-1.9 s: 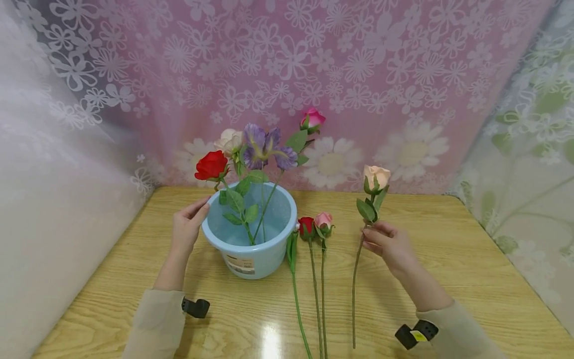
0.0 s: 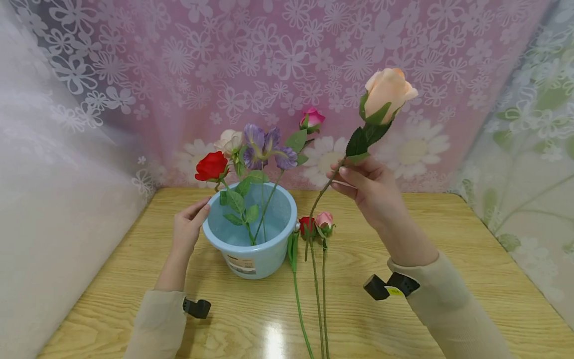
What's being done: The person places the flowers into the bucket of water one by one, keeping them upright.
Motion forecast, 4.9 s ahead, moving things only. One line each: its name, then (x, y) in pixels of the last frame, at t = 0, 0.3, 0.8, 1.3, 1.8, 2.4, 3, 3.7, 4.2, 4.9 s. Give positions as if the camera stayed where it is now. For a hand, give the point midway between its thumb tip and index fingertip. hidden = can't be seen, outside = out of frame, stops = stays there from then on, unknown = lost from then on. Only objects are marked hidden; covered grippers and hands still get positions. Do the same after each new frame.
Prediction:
peach rose: (342, 166) (346, 152) (348, 141) (339, 145) (313, 168) (297, 186) (288, 191) (293, 192) (295, 191) (290, 185)
right hand: (345, 167) (348, 157) (349, 146) (336, 152) (314, 171) (299, 190) (291, 197) (297, 192) (301, 192) (310, 198)

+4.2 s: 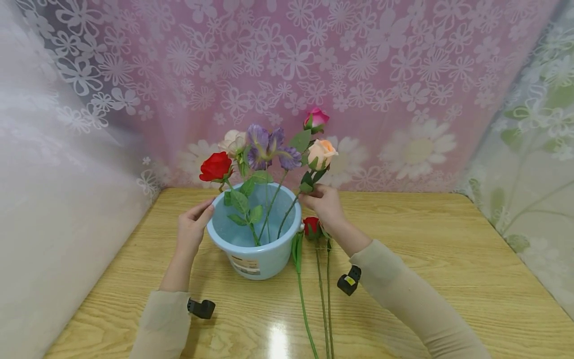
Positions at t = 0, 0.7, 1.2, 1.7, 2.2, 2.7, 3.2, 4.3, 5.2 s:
right hand: (305, 192) (314, 198) (325, 213) (334, 231) (339, 248) (340, 260) (338, 267) (332, 274) (337, 268)

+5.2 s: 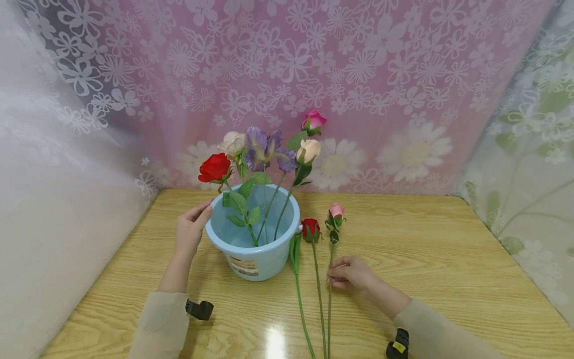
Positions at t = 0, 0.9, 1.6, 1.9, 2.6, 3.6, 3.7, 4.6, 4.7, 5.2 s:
light pink rose: (332, 259) (339, 237) (335, 202) (331, 180) (335, 137) (281, 182) (277, 183) (257, 196) stops
right hand: (335, 269) (340, 250) (332, 221) (327, 203) (323, 157) (280, 195) (278, 198) (265, 215) stops

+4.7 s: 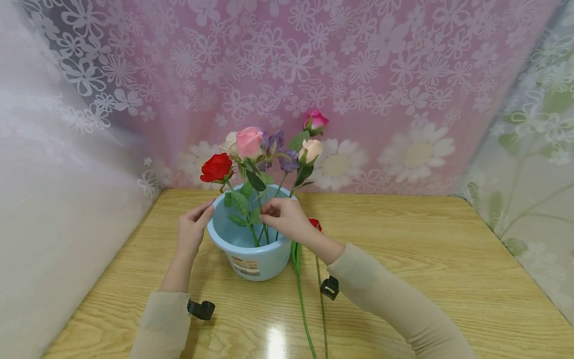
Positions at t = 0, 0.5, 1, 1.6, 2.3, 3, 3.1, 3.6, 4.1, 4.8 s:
light pink rose: (259, 196) (258, 199) (245, 196) stops
right hand: (266, 216) (267, 218) (273, 212) (301, 214) (319, 229) (326, 246) (327, 248) (328, 263) (324, 269) (322, 272)

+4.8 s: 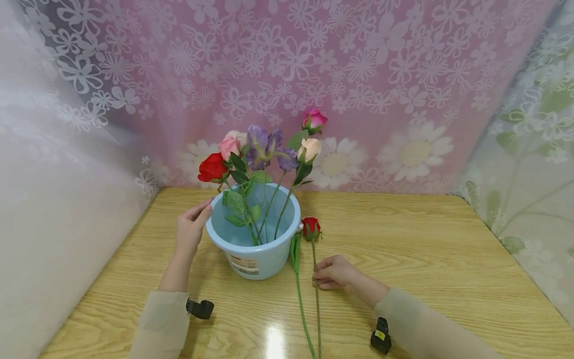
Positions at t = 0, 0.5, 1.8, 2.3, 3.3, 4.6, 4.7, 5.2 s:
red rose with bare stem: (316, 269) (324, 258) (326, 203) (321, 180) (304, 148) (247, 208) (246, 209) (238, 202)
right hand: (320, 271) (329, 260) (329, 205) (323, 182) (302, 153) (257, 216) (255, 215) (247, 212)

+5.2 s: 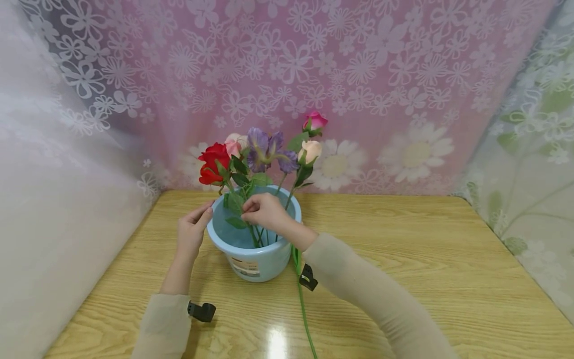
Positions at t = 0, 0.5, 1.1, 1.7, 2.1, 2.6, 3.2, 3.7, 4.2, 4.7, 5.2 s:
red rose with bare stem: (239, 204) (223, 206) stops
right hand: (248, 214) (258, 205) (288, 202) (308, 217) (312, 232) (312, 246) (311, 260) (311, 271) (306, 275) (303, 279) (301, 281)

